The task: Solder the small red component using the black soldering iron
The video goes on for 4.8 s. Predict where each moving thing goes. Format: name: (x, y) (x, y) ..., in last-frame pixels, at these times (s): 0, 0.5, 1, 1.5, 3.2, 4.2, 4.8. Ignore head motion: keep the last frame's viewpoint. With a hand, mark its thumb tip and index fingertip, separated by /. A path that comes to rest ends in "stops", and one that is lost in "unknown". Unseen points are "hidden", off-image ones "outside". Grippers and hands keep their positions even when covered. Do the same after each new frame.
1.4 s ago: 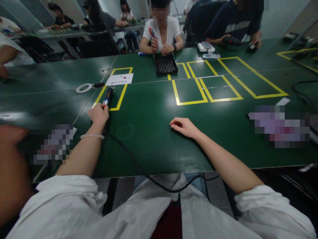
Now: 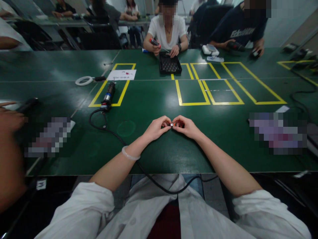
black corded soldering tool with blue band: (108, 96) (108, 96) (108, 96) (108, 96) (110, 96) (170, 114) (171, 115)
left hand: (171, 128)/(171, 125) (172, 128)/(173, 124) (172, 126)/(171, 126) (170, 126)/(169, 128) (116, 108)/(108, 104) (169, 131)/(167, 118) (169, 131)/(168, 117)

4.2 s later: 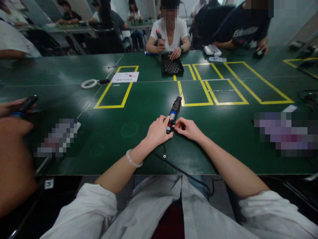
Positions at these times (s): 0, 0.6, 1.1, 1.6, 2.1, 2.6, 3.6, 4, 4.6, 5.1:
black corded soldering tool with blue band: (173, 115) (174, 115) (174, 114) (167, 109) (127, 101) (108, 97) stops
left hand: (171, 132)/(170, 119) (171, 132)/(171, 118) (175, 129)/(170, 116) (165, 124)/(162, 111) (129, 112)/(123, 104) (110, 107)/(102, 101) (178, 122)/(180, 115) (176, 122)/(175, 122) (176, 125)/(175, 123) (176, 126)/(175, 123)

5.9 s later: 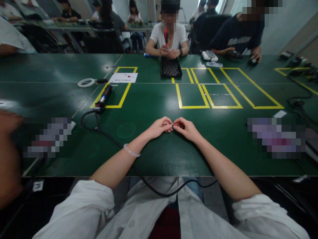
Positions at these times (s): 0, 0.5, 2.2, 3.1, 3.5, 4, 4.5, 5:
black corded soldering tool with blue band: (104, 98) (104, 98) (112, 99) (172, 114) (173, 114) (173, 114) (170, 112) (135, 103)
left hand: (173, 126)/(171, 125) (173, 127)/(171, 125) (117, 112)/(109, 107) (171, 132)/(169, 119) (170, 131)/(168, 119) (173, 130)/(168, 119) (167, 128)/(166, 115) (135, 117)/(130, 107)

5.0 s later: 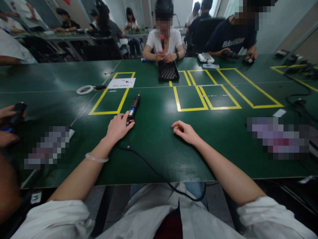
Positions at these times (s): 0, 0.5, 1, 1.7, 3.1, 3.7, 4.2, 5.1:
black corded soldering tool with blue band: (133, 109) (105, 104) (103, 103) stops
left hand: (134, 122)/(128, 112) (106, 116)/(99, 109) (104, 117)/(99, 113) (101, 114)/(98, 114) (169, 131)/(168, 131) (170, 133)/(169, 131) (169, 132)/(170, 130) (105, 117)/(98, 112)

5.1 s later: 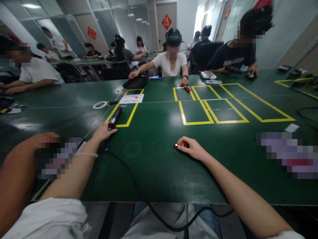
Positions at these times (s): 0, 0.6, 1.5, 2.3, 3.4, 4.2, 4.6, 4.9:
black corded soldering tool with blue band: (115, 118) (126, 121) (178, 133) (179, 133) (170, 129) (115, 120) (116, 119) (117, 122)
left hand: (116, 130)/(111, 125) (129, 133)/(124, 128) (176, 148)/(173, 136) (176, 148)/(173, 136) (163, 142)/(159, 130) (115, 130)/(108, 126) (113, 129)/(107, 128) (127, 124)/(124, 124)
right hand: (177, 148)/(178, 146) (177, 148)/(178, 146) (180, 144)/(180, 144) (179, 145)/(179, 144) (183, 141)/(181, 140) (182, 143)/(180, 142) stops

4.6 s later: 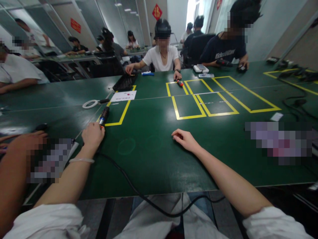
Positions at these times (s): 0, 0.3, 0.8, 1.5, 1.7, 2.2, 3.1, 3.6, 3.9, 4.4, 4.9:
black corded soldering tool with blue band: (103, 118) (103, 120) (103, 120) (103, 120) (103, 120) (103, 120) (103, 120) (104, 119) (109, 121) (147, 124) (165, 129)
left hand: (104, 128)/(98, 127) (118, 122)/(115, 122) (172, 142)/(173, 136) (170, 140)/(169, 138) (171, 141)/(170, 138) (169, 139)/(169, 137) (125, 120)/(120, 115) (107, 130)/(100, 124) (116, 131)/(109, 126) (155, 137)/(150, 125) (169, 144)/(166, 129)
right hand: (174, 137)/(172, 137) (174, 137)/(172, 137) (169, 144)/(169, 141) (171, 139)/(170, 139) (171, 138)/(171, 137) (171, 141)/(171, 138) stops

